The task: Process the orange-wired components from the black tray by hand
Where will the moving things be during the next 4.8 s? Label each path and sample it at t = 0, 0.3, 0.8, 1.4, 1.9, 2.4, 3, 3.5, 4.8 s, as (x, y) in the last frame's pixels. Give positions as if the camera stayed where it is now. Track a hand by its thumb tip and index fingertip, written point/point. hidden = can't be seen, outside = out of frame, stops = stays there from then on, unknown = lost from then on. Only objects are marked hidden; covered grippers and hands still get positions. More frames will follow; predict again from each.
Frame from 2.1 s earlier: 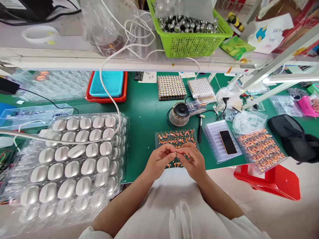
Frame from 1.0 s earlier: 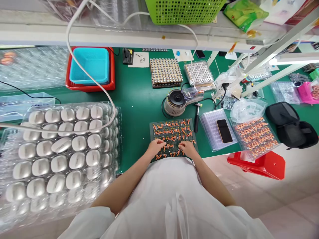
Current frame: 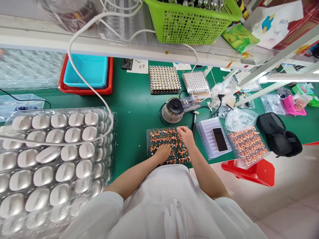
left hand: (168, 152)/(170, 151) (168, 152)/(170, 153) (170, 153)/(170, 153) (171, 156)/(172, 155) (166, 158)/(167, 154) (166, 154)/(166, 148) (169, 156)/(172, 153) stops
right hand: (178, 129)/(177, 130) (174, 112)/(173, 117) (175, 134)/(175, 134) (175, 161)/(173, 152) (173, 161)/(171, 151) (177, 161)/(175, 160) (174, 157)/(175, 161) (173, 154)/(175, 158) (175, 155)/(172, 151)

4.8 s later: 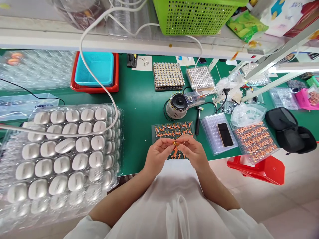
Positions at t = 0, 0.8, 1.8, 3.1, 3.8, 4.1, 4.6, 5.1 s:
orange-wired component: (176, 145) (176, 146) (175, 146) (165, 148) hidden hidden hidden hidden
left hand: (174, 145)/(172, 143) (176, 148)/(175, 145) (174, 144)/(176, 145) (167, 149)/(167, 148) (171, 147)/(171, 147) (170, 147)/(170, 148) (168, 146)/(168, 148) (166, 141)/(165, 144)
right hand: (180, 146)/(177, 142) (180, 147)/(178, 145) (178, 149)/(179, 140) (176, 148)/(175, 149) (180, 115)/(179, 118) (175, 107)/(176, 111) (176, 108)/(175, 111) (176, 124)/(176, 124)

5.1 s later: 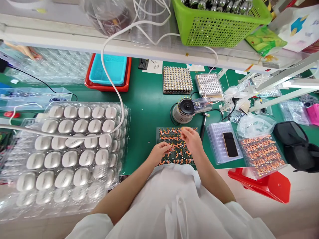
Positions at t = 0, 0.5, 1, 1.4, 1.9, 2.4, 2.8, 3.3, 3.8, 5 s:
orange-wired component: (172, 149) (185, 154) (185, 161) (183, 160) (186, 158) (186, 156) (185, 154) (183, 151) (179, 152) (184, 156)
left hand: (172, 146)/(170, 149) (183, 154)/(183, 145) (183, 157)/(185, 154) (182, 156)/(182, 152) (184, 159)/(185, 155) (183, 158)/(187, 156) (183, 158)/(188, 156) (182, 154)/(185, 153) (179, 152)/(177, 149) (183, 157)/(183, 156)
right hand: (183, 130)/(183, 130) (184, 161)/(188, 153) (187, 167)/(188, 164) (190, 169)/(191, 164) (190, 161)/(189, 164) (189, 158)/(188, 161) (188, 157)/(187, 160) (185, 153)/(184, 154) (182, 151)/(180, 149) (188, 157)/(187, 156)

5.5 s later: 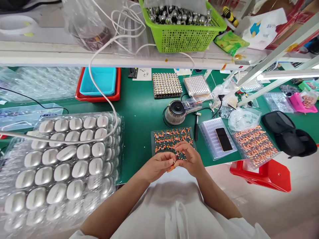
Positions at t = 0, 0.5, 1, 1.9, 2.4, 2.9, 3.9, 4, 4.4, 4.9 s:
orange-wired component: (172, 166) (168, 151) (168, 150) hidden hidden hidden hidden hidden hidden hidden
orange-wired component: hidden hidden hidden (167, 154) (174, 155) (172, 153) (156, 145) (156, 145) (156, 143) (173, 144)
left hand: (175, 161)/(175, 163) (171, 149)/(171, 154) (171, 149)/(170, 149) (161, 151)/(161, 151) (171, 151)/(175, 146) (170, 148)/(172, 148) (155, 141)/(154, 141) (156, 141)/(154, 141) (157, 139)/(156, 141) (173, 142)/(173, 141)
right hand: (174, 164)/(177, 151) (174, 147)/(176, 145) (177, 151)/(177, 152) (167, 154)/(166, 155) (174, 156)/(176, 158) (170, 154)/(171, 156) (169, 112)/(170, 114) (168, 112)/(170, 115) (164, 115)/(165, 117) (175, 145)/(176, 149)

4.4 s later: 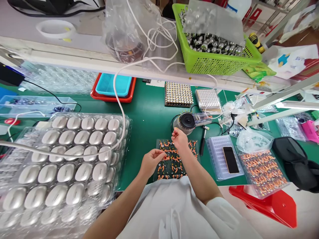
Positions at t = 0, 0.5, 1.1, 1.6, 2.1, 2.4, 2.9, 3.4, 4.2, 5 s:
orange-wired component: (165, 157) (184, 164) (189, 169) (188, 169) (186, 169) (184, 168) (185, 172) (184, 170) (182, 173) (181, 176)
left hand: (166, 153)/(164, 154) (185, 162)/(183, 160) (187, 172)/(188, 167) (186, 171)/(190, 169) (184, 172)/(188, 170) (182, 170)/(185, 168) (184, 172)/(184, 168) (181, 171)/(176, 170) (182, 171)/(181, 169) (182, 173)/(180, 173)
right hand: (175, 128)/(176, 130) (187, 166)/(187, 170) (192, 173)/(192, 177) (190, 171)/(192, 176) (188, 170)/(189, 176) (186, 168)/(187, 160) (190, 170)/(186, 167) (187, 170)/(186, 169) (186, 172)/(183, 170) (186, 174)/(185, 176)

